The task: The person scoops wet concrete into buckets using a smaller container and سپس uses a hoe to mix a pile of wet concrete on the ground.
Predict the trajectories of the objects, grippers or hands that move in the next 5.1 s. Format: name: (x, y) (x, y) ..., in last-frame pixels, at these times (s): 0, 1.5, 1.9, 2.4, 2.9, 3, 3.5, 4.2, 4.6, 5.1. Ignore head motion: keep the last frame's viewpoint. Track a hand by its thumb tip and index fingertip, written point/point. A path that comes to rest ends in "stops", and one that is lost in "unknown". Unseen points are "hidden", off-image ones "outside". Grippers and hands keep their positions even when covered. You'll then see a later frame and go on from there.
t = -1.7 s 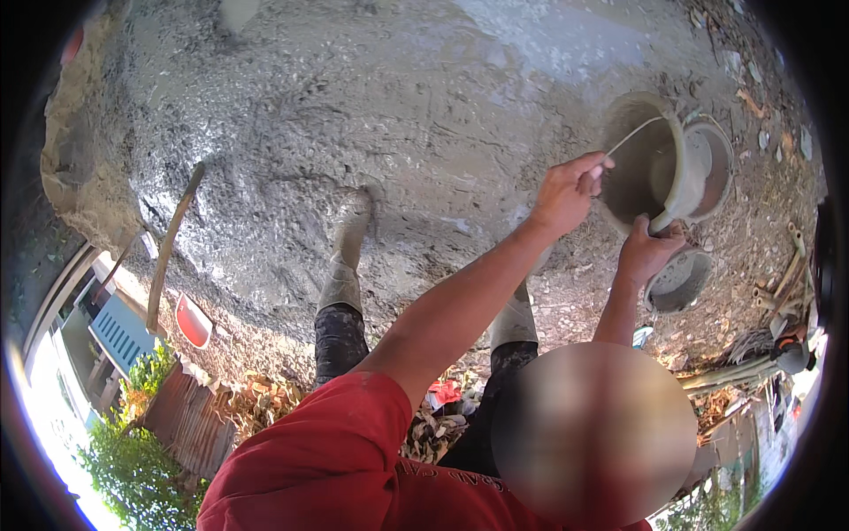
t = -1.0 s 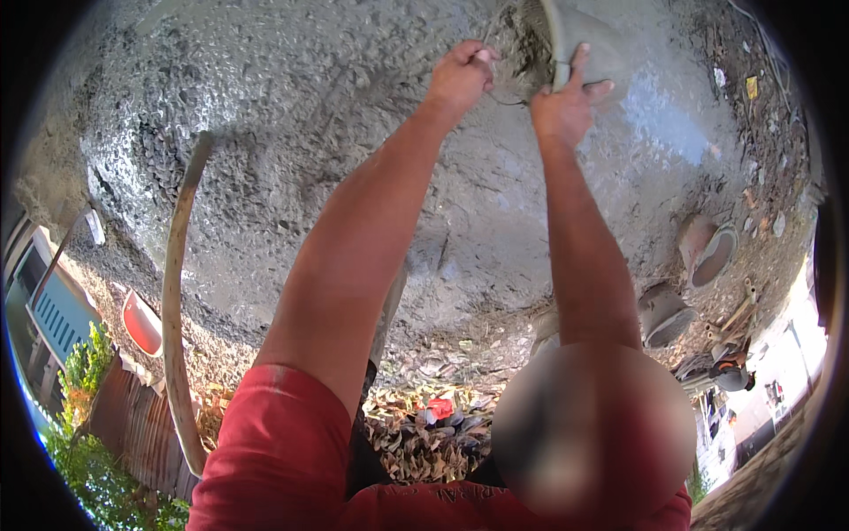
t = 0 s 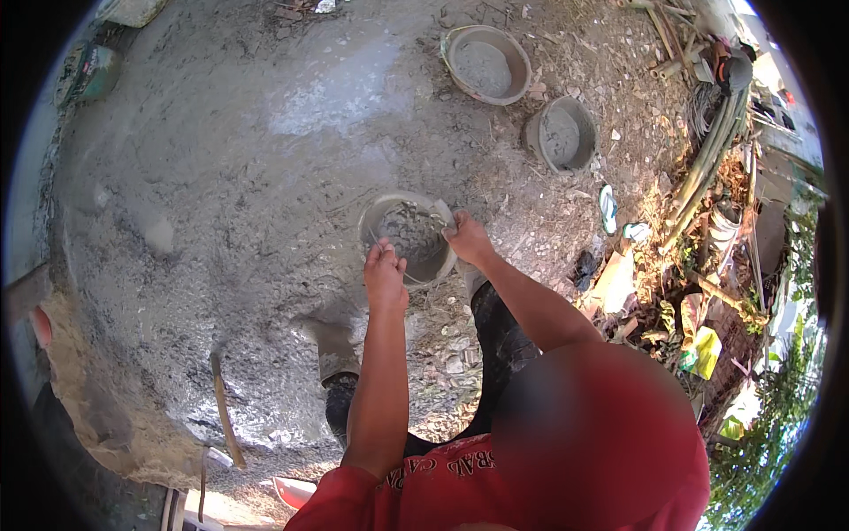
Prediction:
small grey cement-coated bucket with wire handle: (407, 239) (635, 74) (590, 46) (677, 90) (633, 112) (612, 119) (333, 475) (415, 441) (408, 446) (340, 453)
left hand: (385, 244)/(387, 237) (619, 83)/(620, 78) (540, 55)/(539, 51) (652, 105)/(652, 101) (583, 132)/(586, 129) (569, 142)/(572, 139) (325, 459)/(325, 453) (423, 435)/(424, 431) (409, 441)/(408, 437) (339, 446)/(338, 438)
right hand: (443, 229)/(454, 221) (637, 120)/(639, 119) (587, 87)/(590, 83) (679, 134)/(680, 133) (611, 153)/(613, 149) (593, 167)/(596, 161) (567, 220)/(560, 203) (301, 335)/(289, 320) (269, 316)/(263, 303) (182, 153)/(185, 150)

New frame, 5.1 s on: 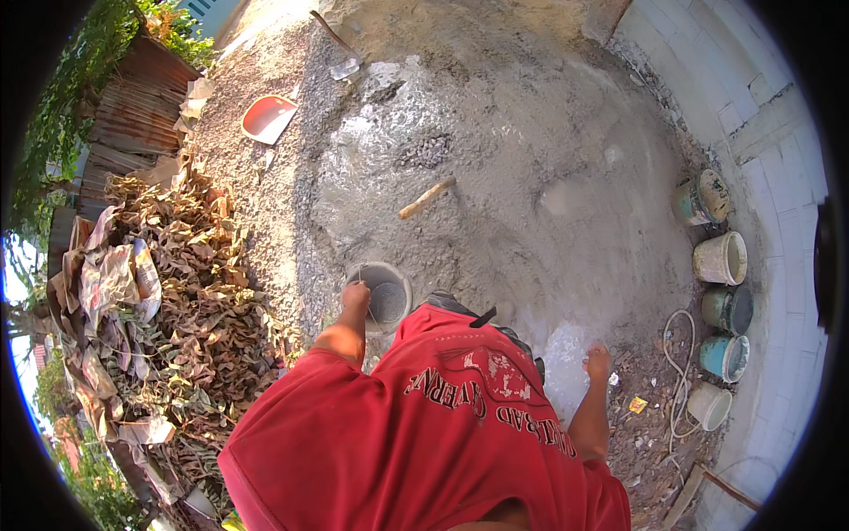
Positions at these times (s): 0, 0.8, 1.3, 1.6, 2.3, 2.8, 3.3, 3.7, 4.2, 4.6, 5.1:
small grey cement-coated bucket with wire handle: (381, 295) (590, 311) (570, 350) (600, 311) (638, 246) (655, 256) stops
hoe with long wooden handle: (427, 198) (427, 198) (427, 198) (427, 198) (427, 198) (427, 198) (427, 198) (427, 198) (465, 198) (495, 167) (561, 150)
left hand: (376, 284)/(381, 285) (562, 302)/(571, 293) (473, 297)/(473, 295) (504, 253)/(512, 270) (654, 219)/(618, 218) (637, 221)/(619, 220) (595, 214)/(579, 221) (473, 211)/(460, 212) (473, 237)/(470, 243) (537, 160)/(536, 168) (593, 108)/(597, 117)
right hand: (595, 355)/(595, 350) (609, 296)/(604, 295) (625, 328)/(621, 331) (634, 282)/(632, 285) (665, 205)/(665, 213) (666, 210)/(663, 217) (672, 167)/(671, 170) (657, 148)/(659, 150) (648, 108)/(651, 110) (574, 110)/(577, 112) (537, 156)/(549, 163)

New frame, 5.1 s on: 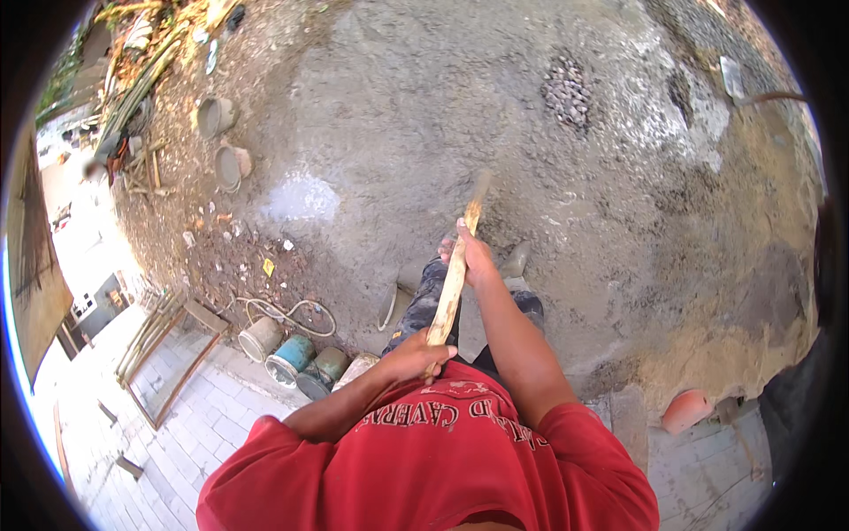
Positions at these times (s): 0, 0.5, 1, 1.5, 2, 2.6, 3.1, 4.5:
hoe with long wooden handle: (459, 263) (557, 192) (482, 235) (519, 261) (491, 265) (526, 239) (530, 147) (577, 154)
left hand: (453, 350)/(447, 346) (515, 290)/(506, 280) (417, 313)/(414, 310) (441, 330)/(438, 319) (421, 322)/(419, 315) (426, 312)/(424, 302) (507, 223)/(502, 223) (504, 235)/(500, 224)
right hand: (463, 224)/(453, 236) (550, 176)/(556, 182) (469, 227)/(478, 229) (492, 250)/(498, 254) (485, 254)/(491, 258) (496, 233)/(505, 236) (521, 129)/(532, 128) (567, 139)/(572, 142)

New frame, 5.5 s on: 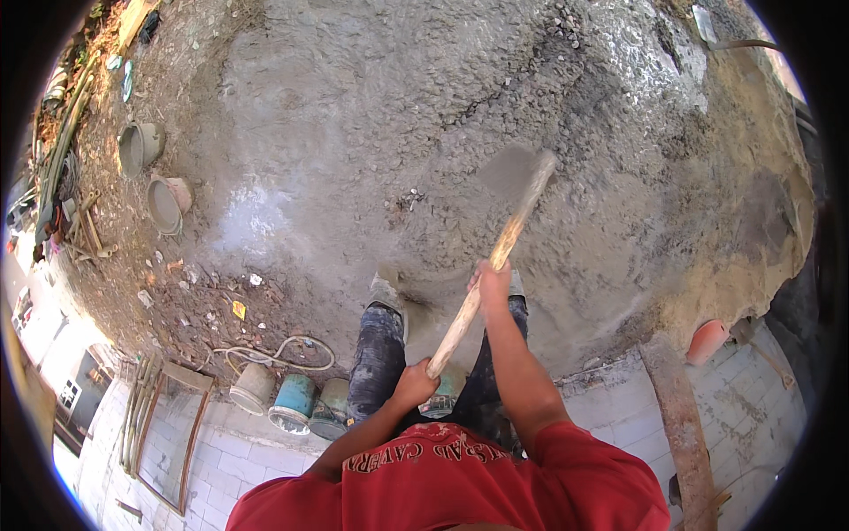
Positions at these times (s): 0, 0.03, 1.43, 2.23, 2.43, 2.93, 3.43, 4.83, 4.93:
small grey cement-coated bucket with wire handle: (408, 316) (408, 316) (408, 316) (408, 316) (408, 316) (413, 319) (413, 333) (454, 399) (453, 401)
hoe with long wooden handle: (501, 252) (512, 239) (612, 219) (485, 281) (495, 287) (503, 296) (490, 299) (497, 282) (497, 283)
left hand: (438, 374)/(435, 362) (447, 358)/(444, 347) (473, 427)/(469, 420) (444, 422)/(438, 424) (416, 389)/(415, 386) (401, 322)/(398, 320) (422, 337)/(424, 336) (438, 388)/(434, 386) (440, 390)/(435, 388)
right hand: (482, 259)/(490, 257) (497, 243)/(504, 242) (590, 206)/(593, 209) (528, 316)/(535, 295) (513, 310)/(531, 296) (517, 324)/(535, 310) (505, 319)/(519, 308) (518, 308)/(532, 298) (517, 307)/(531, 299)

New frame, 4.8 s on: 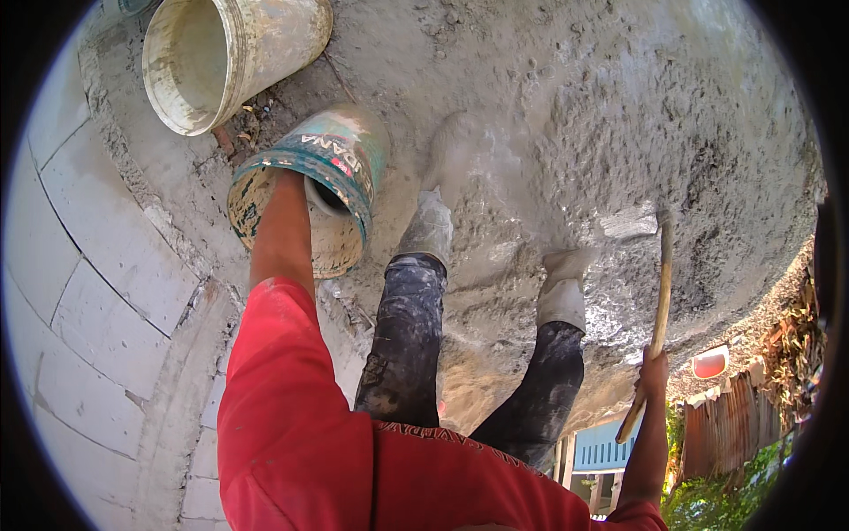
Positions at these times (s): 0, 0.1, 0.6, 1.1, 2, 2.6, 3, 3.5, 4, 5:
small grey cement-coated bucket with wire handle: (329, 196) (326, 198) (278, 224) (481, 490) (772, 405) (361, 377) (317, 342) hidden hidden hidden
hoe with long wooden handle: (661, 312) (660, 312) (653, 297) (651, 358) (521, 416) (558, 401) (628, 436) (653, 409) (670, 331) (755, 284)
left hand: (312, 141)/(308, 129) (311, 147)/(306, 133) (243, 236)/(231, 207) (358, 471)/(350, 430) (736, 429)/(741, 416) (273, 317)/(250, 269) (347, 224)/(336, 219) (661, 457)/(667, 433) (664, 374)/(676, 355) (770, 309)/(775, 306)
right hand: (648, 345)/(652, 354) (649, 344)/(652, 353) (640, 327)/(646, 335) (629, 387)/(633, 376) (500, 423)/(496, 417) (537, 416)/(535, 410) (607, 443)/(599, 440) (651, 407)/(643, 403) (678, 319)/(674, 314) (749, 276)/(740, 273)

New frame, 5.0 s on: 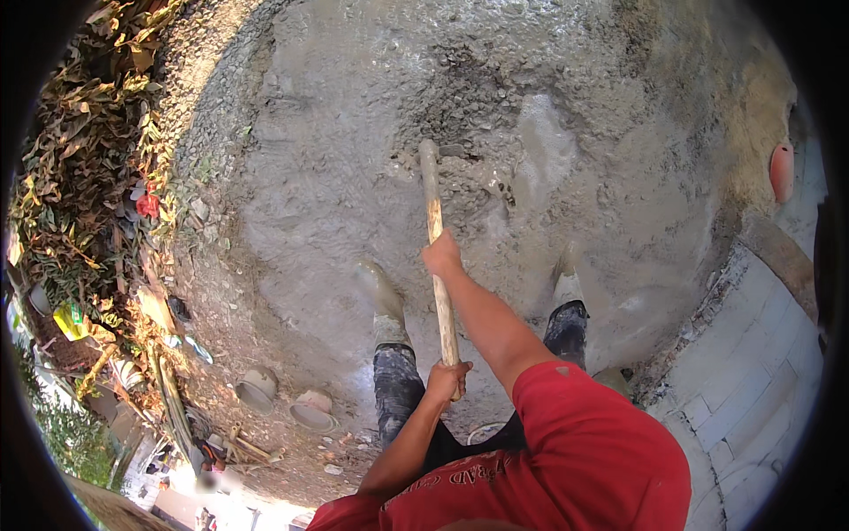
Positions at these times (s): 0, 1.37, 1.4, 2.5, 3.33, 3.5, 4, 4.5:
hoe with long wooden handle: (438, 259) (590, 258) (594, 260) (520, 315) (453, 206) (469, 264) (413, 119) (446, 264)
left hand: (476, 364)/(468, 369) (595, 377)/(588, 377) (594, 381)/(587, 381) (498, 435)/(487, 432) (481, 331)/(471, 332) (487, 392)/(476, 391) (453, 260)/(443, 255) (493, 386)/(483, 388)
right hand: (438, 245)/(450, 236) (580, 258)/(587, 253) (584, 264)/(590, 259) (506, 313)/(516, 309) (444, 203)/(454, 198) (461, 266)/(469, 262) (395, 116)/(411, 108) (440, 267)/(450, 262)

